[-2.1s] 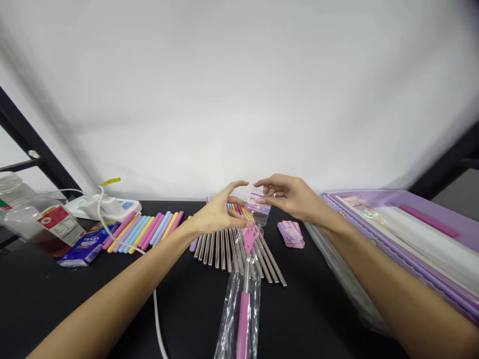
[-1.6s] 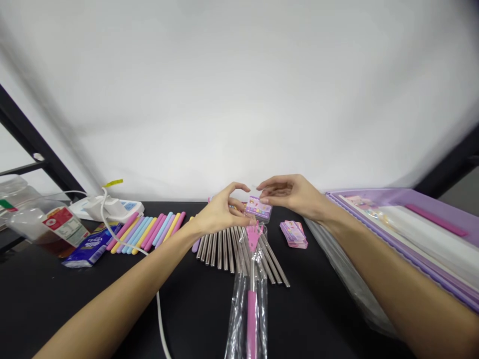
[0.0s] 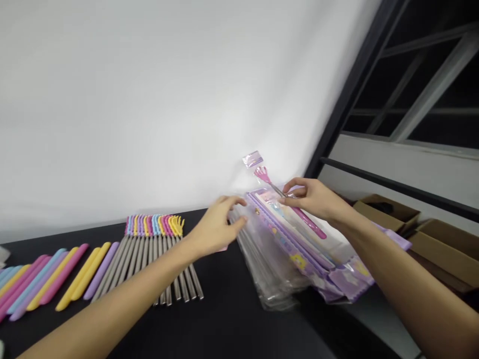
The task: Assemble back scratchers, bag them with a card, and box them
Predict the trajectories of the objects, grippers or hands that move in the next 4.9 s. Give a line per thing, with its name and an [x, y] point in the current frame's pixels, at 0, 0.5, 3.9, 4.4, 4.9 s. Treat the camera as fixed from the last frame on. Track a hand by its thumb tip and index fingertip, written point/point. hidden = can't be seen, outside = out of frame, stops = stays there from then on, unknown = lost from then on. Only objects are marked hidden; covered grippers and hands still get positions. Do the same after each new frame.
bagged pink back scratcher with card: [288, 201] [304, 225] [283, 229] stops
left hand: [246, 214]/[247, 206] [290, 228]/[294, 218] unknown
right hand: [277, 203]/[283, 196] [300, 226]/[299, 220] unknown

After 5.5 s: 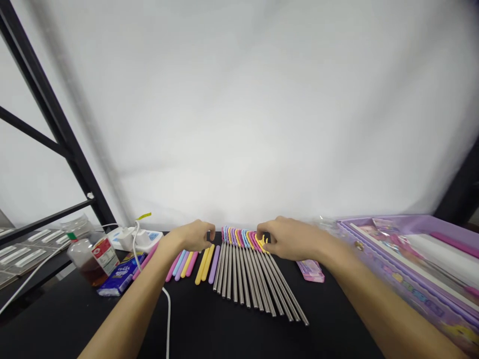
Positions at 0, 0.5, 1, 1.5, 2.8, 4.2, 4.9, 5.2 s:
telescopic metal shaft with yellow claw: [286, 285] [286, 285] [286, 282] [265, 216] [276, 209] [258, 233] [259, 233] [258, 228]
yellow handle grip: [208, 262] [208, 262] [205, 268] [234, 255] [242, 231] [231, 239] [240, 236] [224, 235]
left hand: [206, 245]/[212, 243] [212, 256]/[214, 257] [203, 257]/[212, 250] [239, 253]/[239, 254] [263, 223]/[262, 239] [256, 236]/[254, 244] [261, 236]/[254, 246] [229, 233]/[225, 240]
right hand: [268, 246]/[261, 241] [279, 260]/[271, 254] [276, 260]/[270, 250] [265, 204]/[265, 206] [273, 212]/[268, 209] [259, 213]/[268, 234] [256, 216]/[267, 235] [280, 226]/[285, 237]

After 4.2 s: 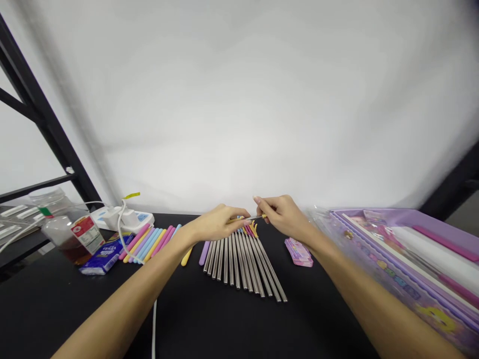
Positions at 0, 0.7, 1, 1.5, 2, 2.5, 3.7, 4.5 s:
telescopic metal shaft with yellow claw: [254, 217] [256, 217] [254, 213] [260, 217] [263, 211] [264, 207] [266, 209] [277, 215]
yellow handle grip: [225, 222] [234, 220] [218, 218] [193, 216] [170, 218] [156, 209] [168, 209] [233, 215]
left hand: [252, 221]/[248, 229] [256, 221]/[248, 231] [223, 217]/[218, 223] [244, 218]/[242, 223] [237, 215]/[234, 213] [244, 214]/[231, 209] [224, 210]/[218, 213] [232, 217]/[228, 220]
right hand: [256, 197]/[263, 219] [253, 200]/[262, 221] [276, 212]/[280, 224] [251, 223]/[254, 219] [271, 212]/[296, 220] [292, 197]/[307, 216] [286, 197]/[299, 217] [265, 201]/[276, 220]

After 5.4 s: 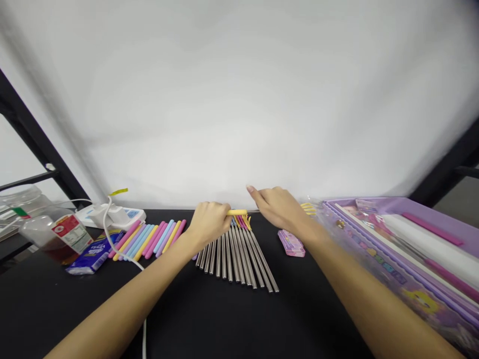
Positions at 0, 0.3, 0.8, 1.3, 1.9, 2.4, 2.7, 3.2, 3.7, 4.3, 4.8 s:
telescopic metal shaft with yellow claw: [273, 210] [261, 205] [247, 209] [257, 203] [269, 195] [256, 207] [254, 202] [252, 202] [256, 207] [259, 204] [261, 206]
yellow handle grip: [232, 212] [223, 209] [198, 216] [171, 219] [148, 202] [130, 207] [128, 199] [129, 201] [147, 210] [174, 203] [190, 205]
left hand: [227, 213]/[225, 218] [218, 210]/[217, 216] [240, 214]/[234, 213] [227, 205]/[224, 205] [213, 199]/[206, 199] [246, 206]/[241, 210] [231, 203]/[226, 207] [233, 205]/[227, 207] [230, 208]/[224, 211] [226, 206]/[222, 208] [226, 207]/[220, 210]
right hand: [247, 187]/[257, 210] [272, 177]/[277, 203] [250, 185]/[260, 211] [271, 182]/[283, 202] [320, 169]/[330, 193] [279, 183]/[291, 205] [290, 181]/[303, 204] [293, 182]/[306, 202] [290, 179]/[299, 204] [288, 180]/[297, 205] [282, 180]/[292, 204]

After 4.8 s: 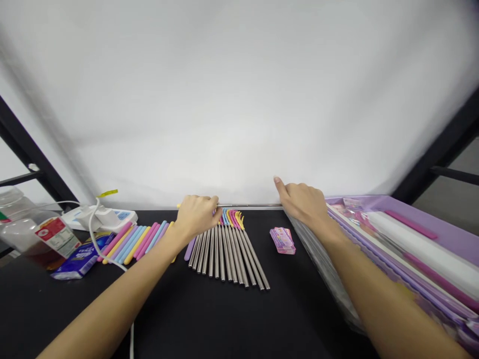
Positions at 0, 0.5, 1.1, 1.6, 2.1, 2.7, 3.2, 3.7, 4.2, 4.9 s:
telescopic metal shaft with yellow claw: [254, 205] [253, 208] [244, 207] [255, 209] [258, 210] [267, 198] [267, 197] [259, 204] [267, 193] [266, 212]
yellow handle grip: [183, 205] [190, 210] [190, 212] [192, 209] [193, 207] [187, 197] [161, 197] [195, 205] [176, 199] [187, 210]
left hand: [219, 207]/[213, 210] [222, 210]/[218, 214] [220, 209]/[218, 213] [245, 214]/[245, 213] [230, 211]/[230, 213] [208, 201]/[222, 196] [184, 198]/[190, 201] [231, 206]/[237, 205] [220, 198]/[213, 198] [247, 217]/[241, 226]
right hand: [274, 180]/[284, 203] [264, 185]/[274, 207] [255, 185]/[263, 209] [257, 205]/[271, 216] [278, 217]/[285, 226] [259, 201]/[268, 201] [283, 196]/[311, 211] [258, 198]/[277, 214] [298, 172]/[306, 197] [242, 197]/[252, 219]

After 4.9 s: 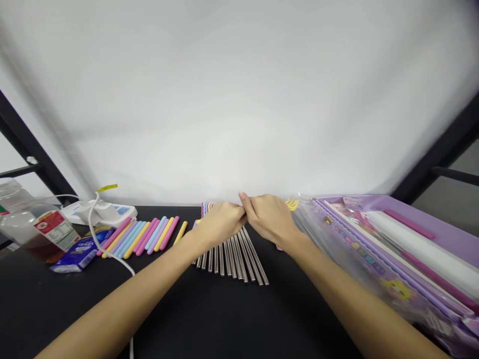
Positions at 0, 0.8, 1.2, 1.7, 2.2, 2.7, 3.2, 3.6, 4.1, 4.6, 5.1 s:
telescopic metal shaft with yellow claw: [266, 209] [258, 205] [272, 218] [268, 205] [251, 189] [242, 184] [256, 209] [261, 206] [232, 196] [209, 181] [210, 171]
yellow handle grip: [186, 207] [199, 220] [211, 224] [228, 230] [249, 237] [263, 230] [294, 210] [296, 206] [280, 214] [246, 202] [237, 201]
clear plastic sleeve bag: hidden hidden hidden [335, 247] [279, 222] [256, 207] [231, 197] [222, 195] [234, 198] [216, 189] [221, 186]
left hand: [247, 214]/[240, 223] [250, 211]/[249, 211] [257, 223]/[262, 220] [262, 214]/[260, 223] [263, 201]/[265, 210] [237, 179]/[250, 197] [233, 191]/[218, 173] [237, 193]/[222, 176] [253, 196]/[248, 190] [244, 190]/[241, 187] [244, 194]/[238, 184]
right hand: [242, 195]/[251, 217] [267, 169]/[257, 195] [324, 222]/[323, 216] [329, 216]/[320, 209] [263, 196]/[260, 193] [249, 216]/[250, 216] [288, 212]/[281, 214] [291, 210]/[285, 209] [263, 213]/[274, 205] [262, 221]/[276, 207] [262, 234]/[256, 211]

